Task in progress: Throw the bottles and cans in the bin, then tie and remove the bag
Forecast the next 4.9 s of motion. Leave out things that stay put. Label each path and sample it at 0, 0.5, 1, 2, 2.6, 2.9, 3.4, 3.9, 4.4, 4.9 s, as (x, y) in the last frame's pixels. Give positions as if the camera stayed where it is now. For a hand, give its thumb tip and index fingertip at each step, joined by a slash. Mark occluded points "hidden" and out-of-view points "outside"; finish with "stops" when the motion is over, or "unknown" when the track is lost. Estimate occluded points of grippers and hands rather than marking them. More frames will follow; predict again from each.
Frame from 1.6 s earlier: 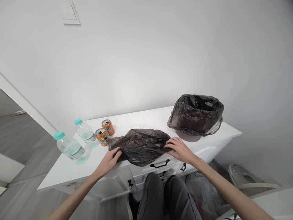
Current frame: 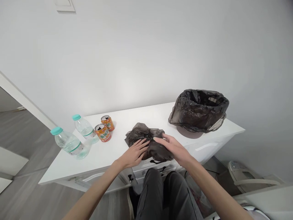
spare black trash bag: (146, 139) (145, 141) (145, 139) (142, 141) (144, 140) (144, 139) (143, 138) (153, 126) (161, 115) (162, 115)
left hand: (144, 154)/(151, 148) (135, 159)/(138, 150) (133, 151)/(138, 149) (142, 147)/(144, 137) unknown
right hand: (156, 140)/(155, 141) (146, 130)/(146, 131) (157, 155)/(151, 144) (149, 142)/(144, 136) (149, 149)/(145, 141) (149, 150)/(146, 141) (140, 152)/(139, 141) (147, 138)/(148, 128) (156, 122)/(158, 119) (155, 131)/(157, 124)

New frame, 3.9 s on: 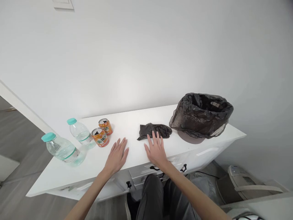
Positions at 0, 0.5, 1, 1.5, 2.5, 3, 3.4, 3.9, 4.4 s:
spare black trash bag: (154, 131) (162, 118) stops
right hand: (147, 143)/(149, 132) (157, 126)/(159, 122) (156, 135)/(158, 127) (205, 121)/(202, 106) (206, 127)/(201, 116) (170, 153)/(167, 142) stops

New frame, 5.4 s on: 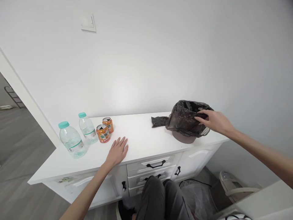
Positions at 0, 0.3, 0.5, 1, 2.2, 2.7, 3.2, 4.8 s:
small brown waste bin: (188, 124) (186, 124) (168, 124) (143, 125) (146, 126) stops
black bin liner bag: (189, 117) (187, 117) (168, 117) (142, 119) (146, 117) stops
clear bottle with teal cap: (72, 140) (72, 140) (72, 140) (72, 140) (72, 140) (107, 119) (142, 97) hidden
left hand: (127, 147)/(127, 140) (127, 147)/(127, 140) (127, 147)/(127, 140) (128, 147)/(127, 141) (76, 124)/(70, 120) unknown
right hand: (196, 117)/(197, 114) (191, 118)/(195, 115) (178, 122)/(180, 118) (147, 121)/(151, 119) (167, 132)/(167, 138) (167, 133)/(167, 138) (168, 133)/(167, 138) (166, 135)/(166, 140)

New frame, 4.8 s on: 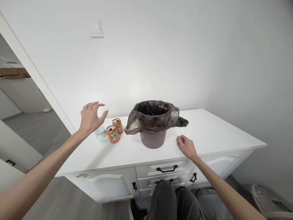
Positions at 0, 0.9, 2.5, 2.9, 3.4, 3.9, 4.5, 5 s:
clear bottle with teal cap: (100, 131) (139, 101) hidden hidden hidden hidden hidden hidden
orange soda can: (113, 134) (113, 134) (130, 98) (155, 114) (152, 115) (152, 115) hidden hidden
orange soda can: (118, 125) (118, 125) (118, 125) (118, 125) (119, 129) (119, 97) (156, 112) (151, 113)
left hand: (107, 111)/(105, 105) (141, 94)/(143, 88) (128, 102)/(121, 89) (157, 106)/(155, 101) (123, 125)/(120, 117) (117, 99)/(112, 88) (155, 104)/(153, 98) (119, 125)/(118, 122)

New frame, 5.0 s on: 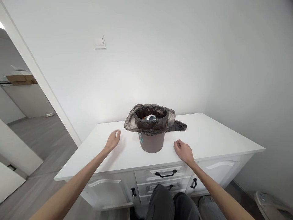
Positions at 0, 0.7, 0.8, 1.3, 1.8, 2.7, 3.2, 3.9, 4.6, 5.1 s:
black bin liner bag: (150, 120) (150, 120) (150, 120) (150, 120) (152, 118) (148, 109) (148, 117) (148, 115) (146, 107) (145, 108)
left hand: (119, 129)/(119, 127) (122, 146)/(120, 141) (122, 146)/(120, 141) (122, 141)/(121, 136) unknown
right hand: (175, 143)/(177, 148) (176, 143)/(177, 148) (176, 143)/(177, 148) (175, 140)/(175, 145) (170, 107)/(173, 113) (192, 106)/(202, 110) (193, 115)/(190, 121) (167, 110)/(162, 110) (164, 90)/(162, 94) (157, 84)/(160, 92)

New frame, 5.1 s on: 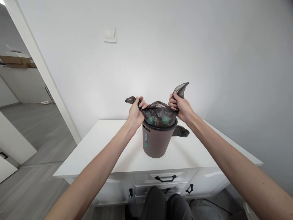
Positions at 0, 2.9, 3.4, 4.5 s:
black bin liner bag: (159, 114) (166, 117) (168, 118) (162, 118)
left hand: (139, 94)/(141, 99) (165, 109)/(168, 109) (163, 109)/(164, 113) (168, 99)/(162, 107)

